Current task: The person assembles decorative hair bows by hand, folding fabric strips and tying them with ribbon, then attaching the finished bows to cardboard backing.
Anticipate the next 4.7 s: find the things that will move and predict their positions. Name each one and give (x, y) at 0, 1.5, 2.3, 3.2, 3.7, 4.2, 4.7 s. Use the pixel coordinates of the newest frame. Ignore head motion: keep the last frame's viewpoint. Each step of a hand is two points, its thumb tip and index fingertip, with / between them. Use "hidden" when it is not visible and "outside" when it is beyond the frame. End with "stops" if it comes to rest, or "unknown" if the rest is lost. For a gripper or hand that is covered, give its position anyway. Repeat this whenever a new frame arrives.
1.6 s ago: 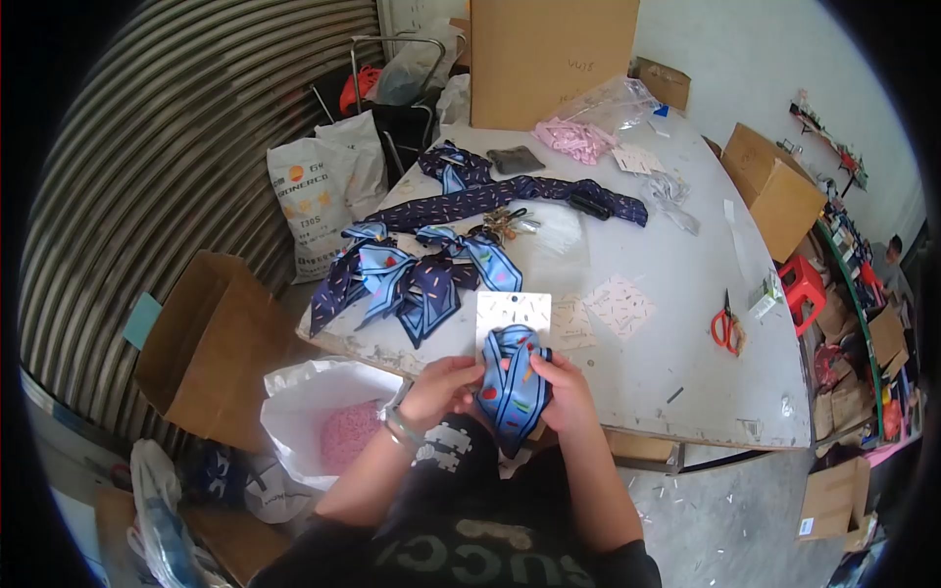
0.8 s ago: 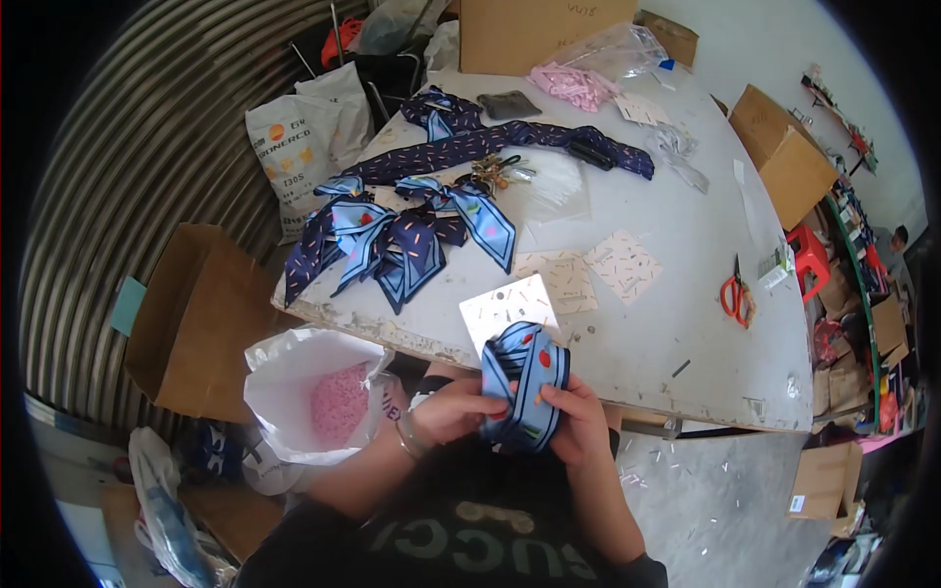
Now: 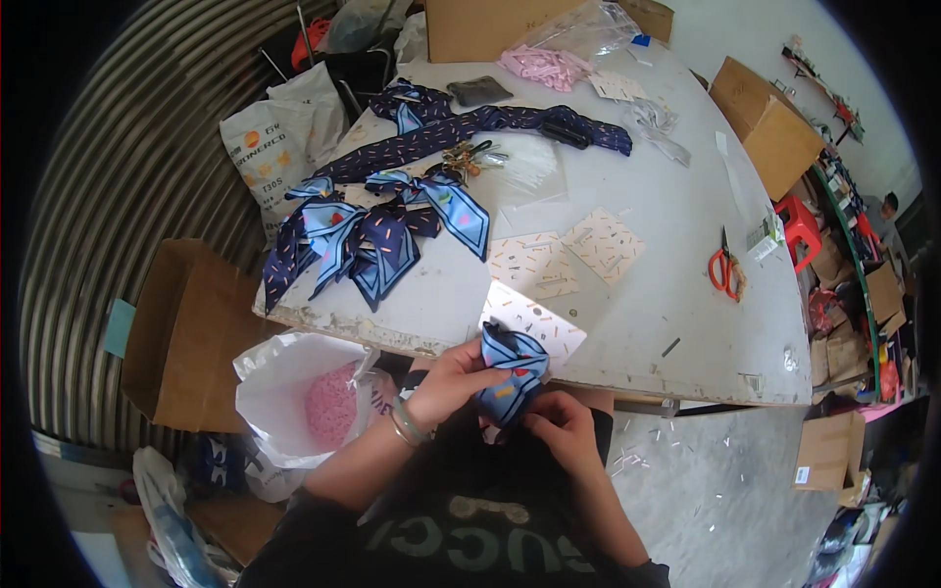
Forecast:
blue patterned scarf bow on a backing card: (513, 365) (514, 346) (524, 338) (521, 335) (507, 330) (515, 334) (516, 336)
left hand: (507, 374)/(517, 355) (513, 345)/(512, 322) (508, 339)/(515, 330) (500, 339)/(502, 323) (500, 343)/(494, 318) (503, 339)/(498, 319) (517, 344)/(504, 316)
right hand: (523, 416)/(531, 401) (558, 432)/(545, 436) (529, 386)/(530, 380) (526, 371)/(518, 364) (522, 376)/(510, 363) (521, 367)/(516, 360) (518, 365)/(519, 365)

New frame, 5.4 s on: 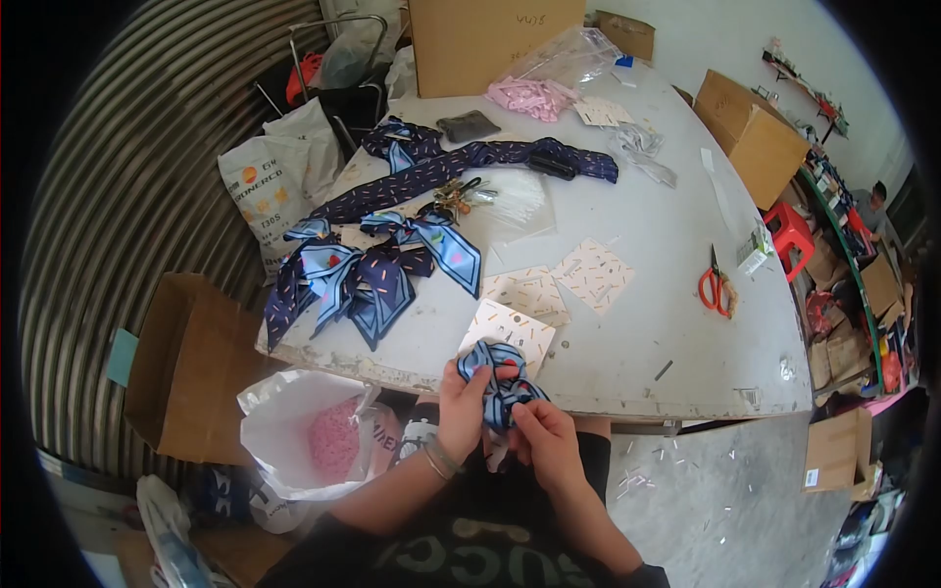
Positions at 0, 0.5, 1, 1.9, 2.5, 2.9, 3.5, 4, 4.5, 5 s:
blue patterned scarf bow on a backing card: (504, 375) (503, 385) (498, 383) (492, 380) (506, 382) (523, 376) (526, 379) (533, 394) (531, 398) (526, 381)
left hand: (487, 370)/(486, 357) (484, 367)/(484, 357) (478, 360)/(480, 354) (466, 403)/(462, 389) (476, 373)/(457, 368) (498, 376)/(485, 377) (506, 380)/(509, 370) (515, 383)/(515, 371) (514, 392)/(507, 396) (499, 356)/(501, 363)
right hand: (508, 419)/(514, 423) (524, 450)/(541, 447) (558, 514)/(584, 491) (496, 436)/(514, 427) (552, 416)/(560, 424) (574, 409)/(583, 397) (556, 412)/(558, 401) (580, 378)/(576, 379) (568, 395)/(568, 401) (560, 401)/(566, 414)

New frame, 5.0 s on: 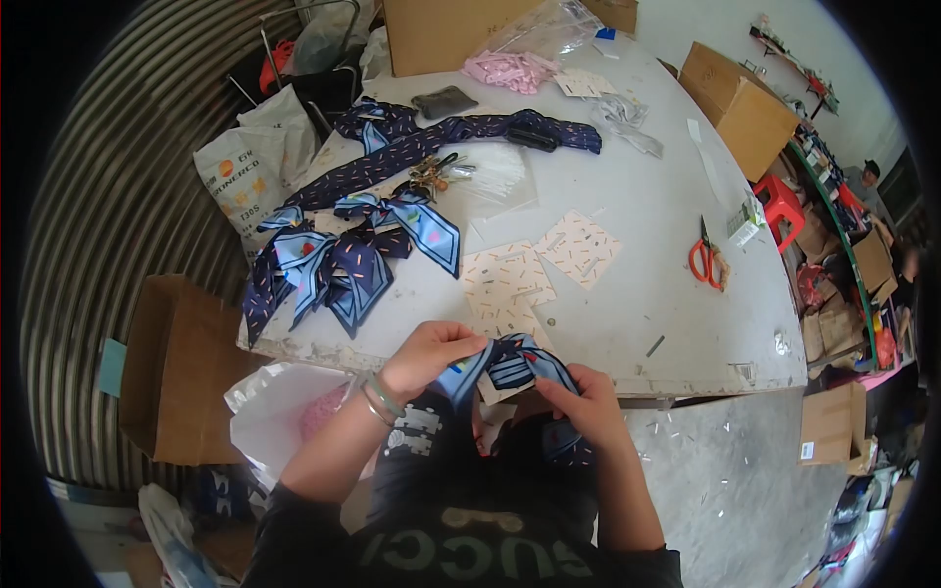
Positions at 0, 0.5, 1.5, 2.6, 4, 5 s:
blue patterned scarf bow on a backing card: (512, 363) (514, 350) (535, 352) (544, 355) (536, 362) (537, 373)
left hand: (482, 338)/(485, 346) (490, 341)/(491, 345) (512, 352)/(508, 349) (515, 347)/(517, 346) (518, 338)/(513, 339) (512, 351)/(503, 349)
right hand: (548, 383)/(555, 396) (536, 367)/(549, 368) (553, 352)/(559, 353) (565, 354)/(564, 360) (568, 382)/(567, 390) (553, 444)/(538, 446)

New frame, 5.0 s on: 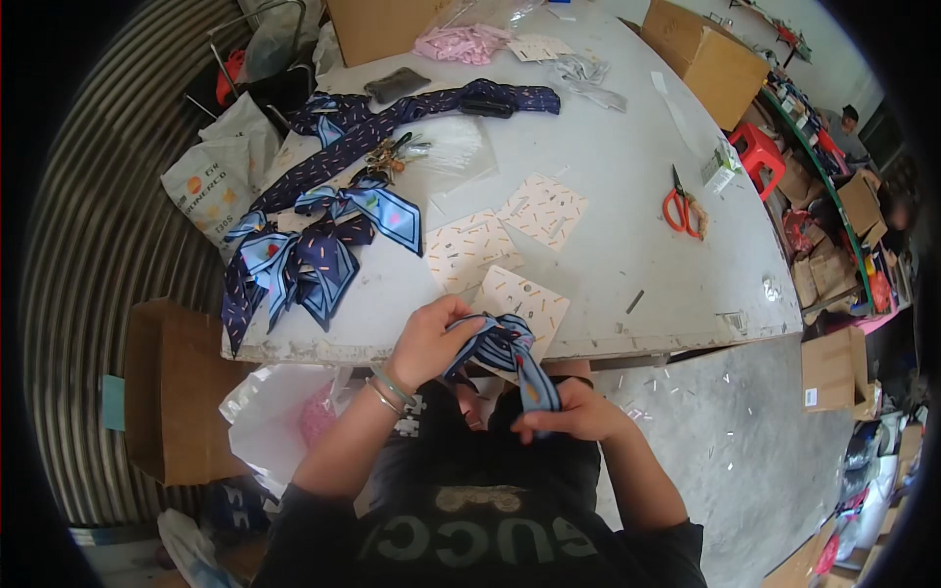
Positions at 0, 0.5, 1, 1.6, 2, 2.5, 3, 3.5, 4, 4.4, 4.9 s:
left hand: (480, 322)/(471, 321) (474, 322)/(468, 324) (477, 323)/(470, 324) (443, 375)/(465, 376) (441, 362)/(453, 340) (416, 311)/(423, 301) (501, 333)/(504, 333) (509, 357)/(519, 339) (446, 316)/(447, 313) (428, 356)/(433, 320) (443, 337)/(447, 355)
right hand: (530, 414)/(516, 418) (579, 373)/(566, 383) (512, 392)/(492, 381) (536, 285)/(511, 281) (536, 287)/(509, 283) (527, 289)/(504, 286) (522, 354)/(499, 298) (531, 359)/(499, 337) (513, 345)/(489, 305) (514, 340)/(487, 296) (508, 338)/(488, 290)

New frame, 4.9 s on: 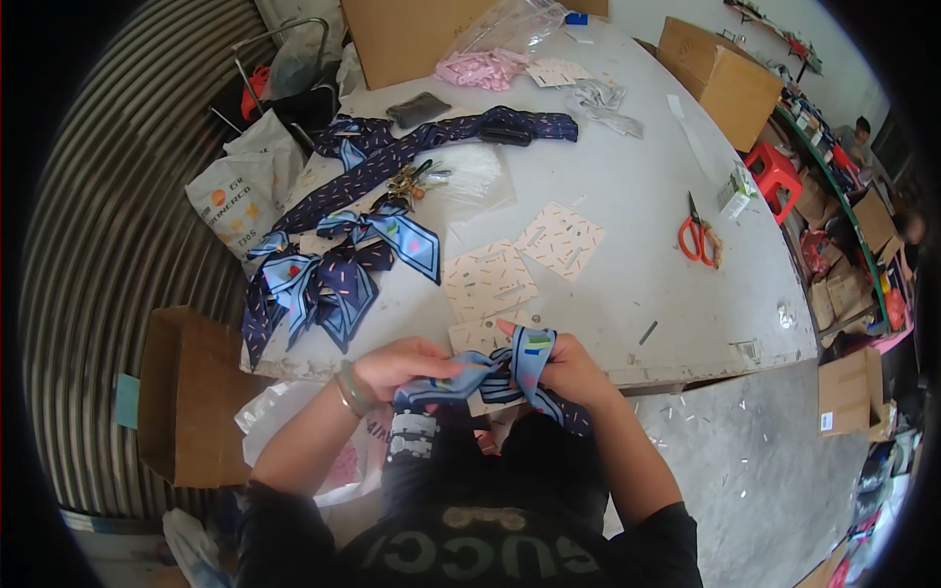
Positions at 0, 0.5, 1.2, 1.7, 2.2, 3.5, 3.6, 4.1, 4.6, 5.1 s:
left hand: (457, 366)/(460, 383) (444, 402)/(465, 419) (481, 344)/(505, 362) (463, 326)/(495, 331) (444, 339)/(450, 343) (425, 338)/(420, 337) (439, 326)/(432, 326) (484, 362)/(508, 355) (504, 360)/(503, 350) (516, 382)/(522, 375)
right hand: (520, 369)/(502, 322) (519, 367)/(502, 321) (521, 369)/(503, 319) (526, 367)/(503, 319) (523, 365)/(502, 317) (518, 362)/(501, 316) (517, 364)/(500, 319) (508, 360)/(498, 328) (510, 365)/(498, 329) (513, 384)/(500, 365)

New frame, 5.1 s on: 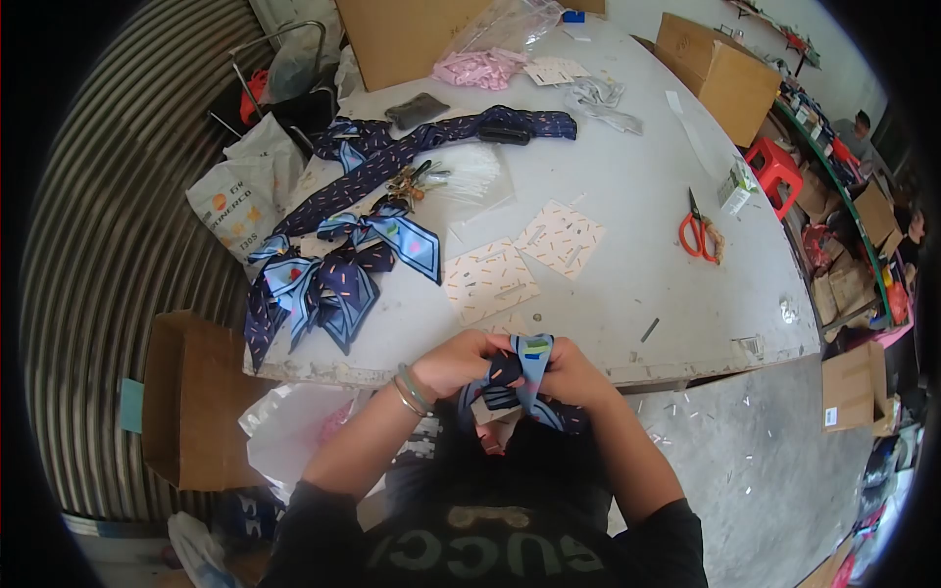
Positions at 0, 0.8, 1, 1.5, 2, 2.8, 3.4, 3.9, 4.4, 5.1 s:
blue patterned scarf bow on a backing card: (515, 379) (516, 381) (514, 381) (516, 380) (520, 378) (515, 373) (506, 385) (510, 373) (530, 392) (516, 397)
left hand: (518, 380)/(524, 373) (515, 389)/(522, 371) (513, 389)/(522, 372) (503, 385)/(506, 379) (509, 381)/(506, 383) (475, 371)/(486, 377) (462, 375)/(473, 381) (467, 364)/(474, 368) (489, 385)/(481, 388) (475, 412)/(475, 416)
right hand: (515, 383)/(501, 364) (533, 378)/(515, 368) (528, 377)/(509, 365) (532, 373)/(514, 367) (538, 365)/(524, 361) (550, 308)/(552, 327) (549, 328)/(563, 330) (497, 406)/(509, 409) (557, 374)/(556, 355) (547, 365)/(549, 357)

